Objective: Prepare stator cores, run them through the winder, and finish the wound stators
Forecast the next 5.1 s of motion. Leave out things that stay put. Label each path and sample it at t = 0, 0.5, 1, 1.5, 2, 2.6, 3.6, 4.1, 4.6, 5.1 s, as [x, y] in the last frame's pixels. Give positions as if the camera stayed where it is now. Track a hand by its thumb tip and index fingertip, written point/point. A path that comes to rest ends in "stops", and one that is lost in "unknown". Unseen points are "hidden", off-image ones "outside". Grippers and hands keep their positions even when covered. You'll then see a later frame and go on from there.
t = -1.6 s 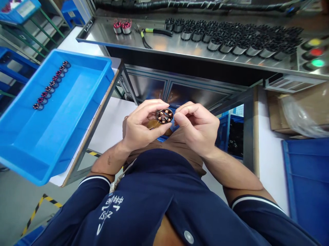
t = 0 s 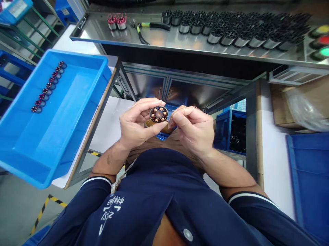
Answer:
copper-wound stator: [159, 114] [158, 119] [158, 117] [165, 124] [169, 118] [163, 116] [166, 118] [169, 115] [168, 116] [167, 117]
left hand: [169, 126]/[165, 104] [169, 130]/[167, 107] [169, 125]/[164, 103] [174, 136]/[174, 114] [180, 134]/[173, 103] [175, 136]/[167, 99] [142, 120]/[152, 94] [168, 127]/[163, 109] [171, 133]/[160, 110] [167, 131]/[160, 112]
right hand: [172, 114]/[172, 121] [167, 123]/[168, 118] [168, 126]/[166, 129] [171, 142]/[167, 133] [179, 127]/[180, 127] [178, 116]/[174, 120] [177, 113]/[177, 120] [181, 111]/[180, 119] [172, 109]/[174, 117] [175, 108]/[174, 118]

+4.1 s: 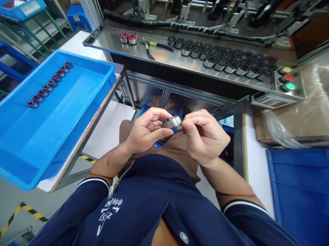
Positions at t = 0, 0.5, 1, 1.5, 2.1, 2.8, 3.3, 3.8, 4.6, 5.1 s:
copper-wound stator: [173, 122] [172, 124] [170, 124] [174, 132] [175, 126] [172, 118] [171, 124] [169, 127] [169, 108] [182, 111]
left hand: [172, 133]/[168, 117] [173, 139]/[166, 117] [169, 136]/[166, 119] [171, 128]/[177, 135] [176, 134]/[177, 125] [172, 122]/[178, 115] [169, 114]/[183, 130] [170, 105]/[183, 141] [169, 117]/[166, 105] [156, 95]/[158, 97]
right hand: [184, 120]/[182, 127] [176, 118]/[175, 125] [179, 117]/[176, 125] [182, 131]/[183, 134] [184, 128]/[180, 130] [183, 118]/[182, 126] [180, 116]/[184, 125] [180, 111]/[185, 123] [172, 121]/[175, 132] [170, 120]/[176, 107]

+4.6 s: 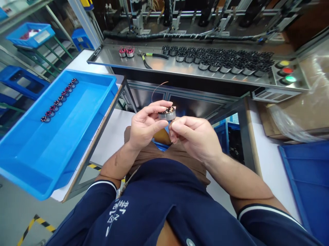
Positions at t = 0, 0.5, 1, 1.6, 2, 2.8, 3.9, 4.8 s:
copper-wound stator: [167, 113] [180, 114] [175, 122] [171, 124] [174, 130] [148, 120] [124, 114] [152, 115]
green and black wire cutters: [148, 57] [148, 57] [148, 57] [148, 57] [148, 57] [148, 57] [149, 56] [173, 140]
left hand: [168, 121]/[164, 110] [154, 102]/[157, 103] [182, 134]/[178, 111] [178, 138]/[176, 116] [176, 137]/[183, 120] [154, 130]/[152, 113] [125, 112]/[125, 104] [157, 122]/[153, 107]
right hand: [170, 125]/[175, 135] [170, 124]/[174, 111] [176, 128]/[178, 115] [181, 130]/[186, 137] [176, 136]/[176, 127] [150, 127]/[159, 130] [151, 60]/[158, 57] [169, 153]/[168, 129]

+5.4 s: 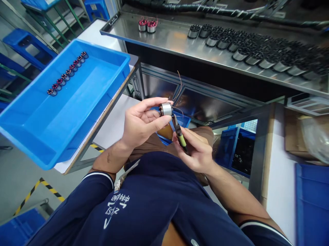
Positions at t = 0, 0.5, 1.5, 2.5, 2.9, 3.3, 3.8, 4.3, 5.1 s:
copper-wound stator: [166, 110] [163, 112] [168, 118] [164, 114] [164, 116] [163, 116] [161, 112] [147, 106] [147, 107]
green and black wire cutters: [180, 135] [178, 136] [181, 132] [184, 137] [182, 135] [183, 136] [197, 127] [194, 130] [188, 132]
left hand: [171, 120]/[168, 100] [165, 116]/[167, 105] [170, 123]/[173, 112] [166, 125]/[165, 104] [163, 126]/[160, 105] [163, 125]/[162, 106] [161, 120]/[166, 109] [139, 109]/[145, 86] [153, 111]/[141, 88]
right hand: [175, 143]/[174, 124] [173, 147]/[173, 122] [177, 141]/[176, 119] [187, 161]/[177, 132] [184, 156]/[175, 129] [183, 155]/[172, 130] [191, 144]/[187, 123] [190, 146]/[186, 133] [186, 147]/[183, 132]

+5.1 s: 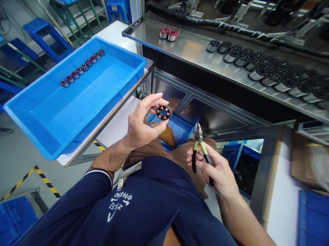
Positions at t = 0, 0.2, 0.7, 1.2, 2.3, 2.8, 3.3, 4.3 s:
copper-wound stator: [163, 113] [163, 112] [104, 107] [56, 93] [58, 87] stops
green and black wire cutters: [199, 143] [198, 143] [205, 52] [187, 44] [189, 42] stops
red-wound stator: [164, 33] [164, 33] [164, 33] [164, 33] [162, 31] [152, 26] [215, 131] [203, 132]
left hand: [167, 118]/[163, 94] [168, 119]/[163, 94] [106, 108]/[101, 96] [55, 81]/[53, 87] [163, 39]/[165, 16] [158, 46]/outside [204, 146]/[229, 105] [202, 147]/[213, 112]
right hand: [195, 158]/[192, 142] [193, 158]/[191, 143] [199, 71]/[202, 54] [181, 52]/[191, 45] [195, 23]/[196, 21] [193, 26]/[190, 30] [243, 152]/[232, 159] [216, 135]/[208, 145]

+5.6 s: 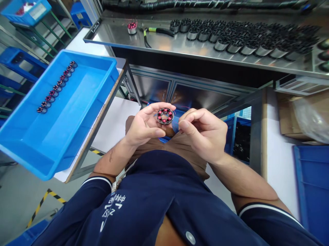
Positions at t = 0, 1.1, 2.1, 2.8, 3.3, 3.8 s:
red-wound stator: [165, 116] [161, 119] [159, 120] [163, 124] [167, 126] [169, 118]
left hand: [167, 133]/[172, 107] [171, 130]/[166, 108] [170, 131]/[167, 110] [172, 134]/[171, 112] [170, 135]/[176, 120] [182, 137]/[171, 106]
right hand: [179, 121]/[184, 128] [173, 115]/[174, 114] [171, 121]/[170, 119] [167, 135]/[171, 125] [169, 139]/[169, 138] [177, 126]/[180, 128]

